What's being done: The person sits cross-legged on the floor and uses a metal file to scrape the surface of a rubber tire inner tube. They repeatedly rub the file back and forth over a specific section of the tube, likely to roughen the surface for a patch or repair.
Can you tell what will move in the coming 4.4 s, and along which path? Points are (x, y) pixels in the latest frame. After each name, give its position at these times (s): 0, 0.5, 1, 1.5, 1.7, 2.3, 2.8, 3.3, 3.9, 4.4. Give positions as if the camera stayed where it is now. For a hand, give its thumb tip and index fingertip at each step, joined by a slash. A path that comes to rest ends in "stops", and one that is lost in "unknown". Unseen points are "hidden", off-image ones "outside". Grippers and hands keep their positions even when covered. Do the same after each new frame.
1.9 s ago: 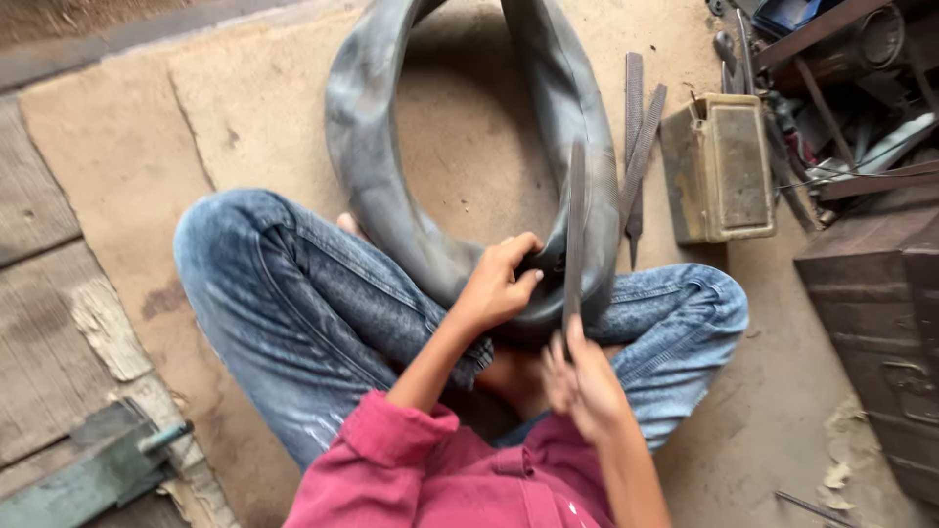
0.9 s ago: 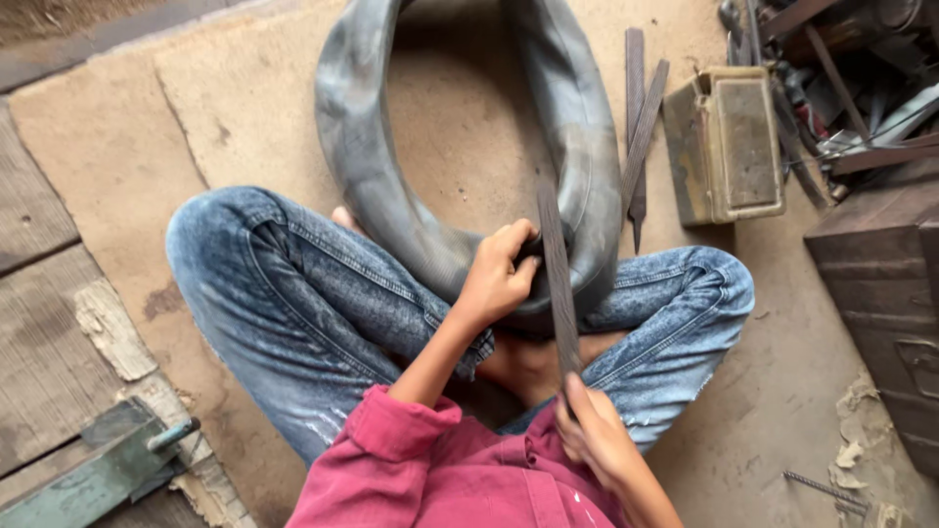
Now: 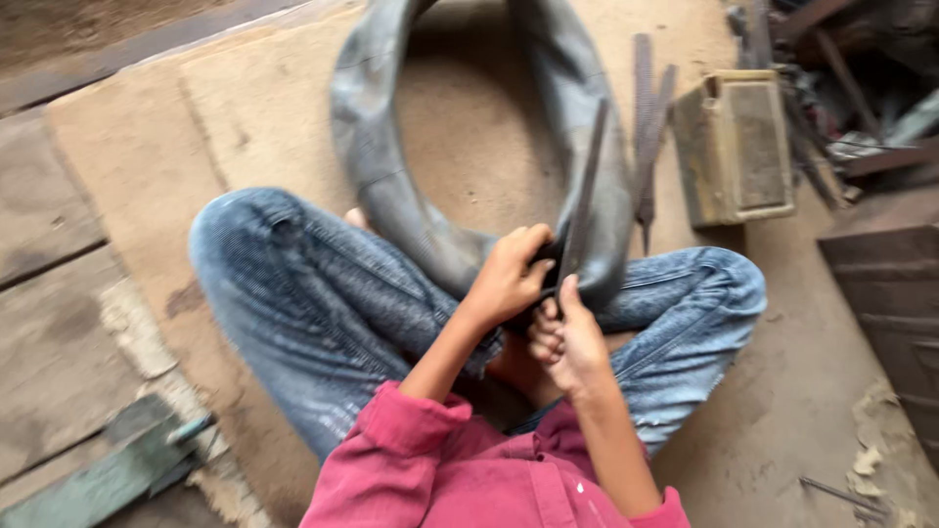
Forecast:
long metal file: (582, 202) (578, 247) (567, 315) (576, 281) (576, 296) (563, 276) (570, 264) (589, 207) (579, 209) (626, 319)
right hand: (572, 283)/(553, 322) (588, 321)/(583, 370) (587, 402)/(589, 454) (589, 383)/(586, 429) (583, 389)/(591, 440) (575, 373)/(568, 419) (578, 364)/(578, 409) (586, 289)/(567, 328) (593, 285)/(585, 326) (646, 410)/(623, 452)

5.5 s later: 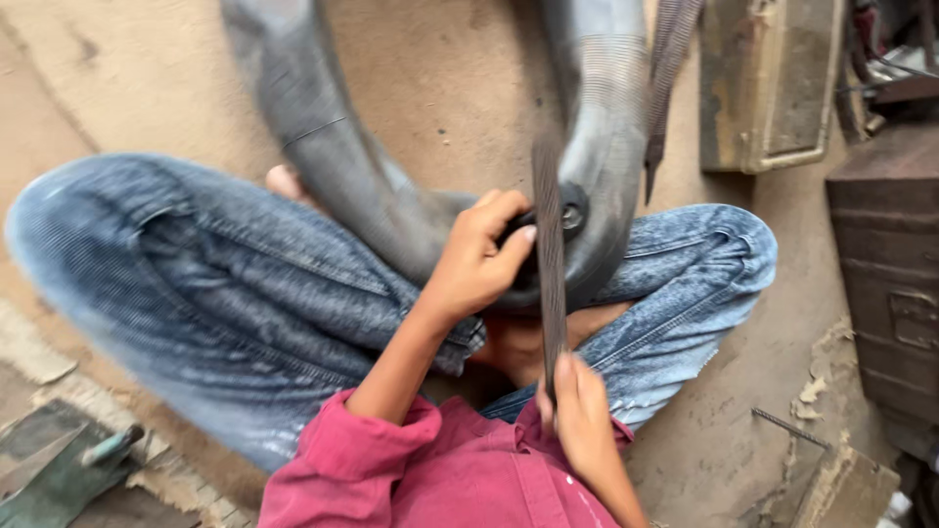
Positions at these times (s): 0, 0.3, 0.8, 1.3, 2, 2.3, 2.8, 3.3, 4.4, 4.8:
long metal file: (552, 271) (567, 178) (578, 158) (557, 209) (563, 170) (573, 284) (546, 139) (560, 141) (582, 303) (547, 125)
gray rubber inner tube: (414, 232) (411, 234) (410, 229) (408, 227) (407, 226) (410, 217) stops
left hand: (530, 234)/(532, 216) (535, 224)/(533, 212) (534, 224)/(529, 209) (528, 210)/(521, 197) (536, 220)/(530, 204) (533, 209)/(527, 196) (527, 200)/(522, 188) (532, 203)/(531, 188) (528, 182)/(527, 181) (526, 188)/(523, 185)
right hand: (564, 358)/(546, 394) (580, 291)/(557, 325) (588, 269)/(562, 304) (567, 322)/(555, 348) (579, 269)/(563, 310) (588, 374)/(576, 420) (574, 256)/(557, 300) (573, 255)/(554, 294) (587, 407)/(574, 434) (582, 238)/(576, 275)

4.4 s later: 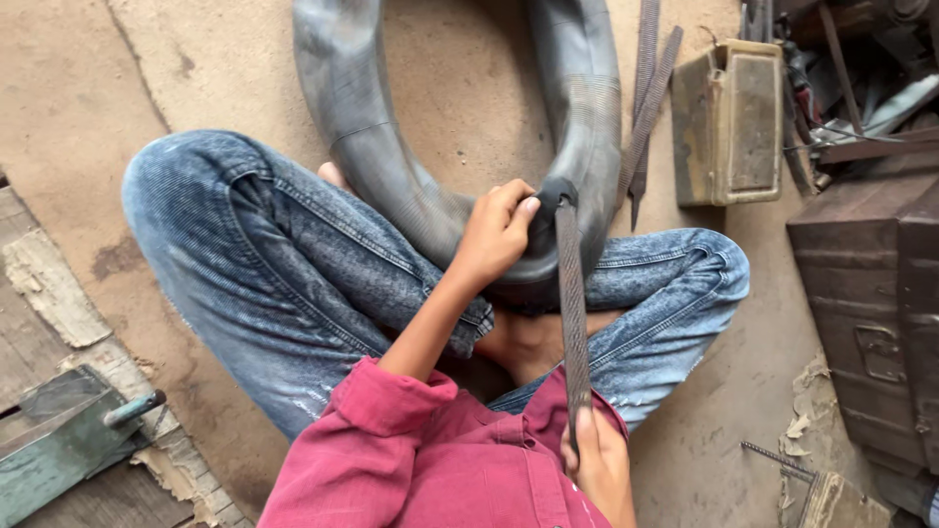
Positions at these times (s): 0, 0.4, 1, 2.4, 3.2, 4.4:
long metal file: (574, 315) (549, 159) (551, 169) (557, 136) (550, 143) (583, 165)
right hand: (579, 409)/(567, 436) (576, 251)/(570, 286) (559, 263)/(556, 290) (571, 219)/(575, 247) (580, 250)/(594, 222) (583, 249)/(592, 215)

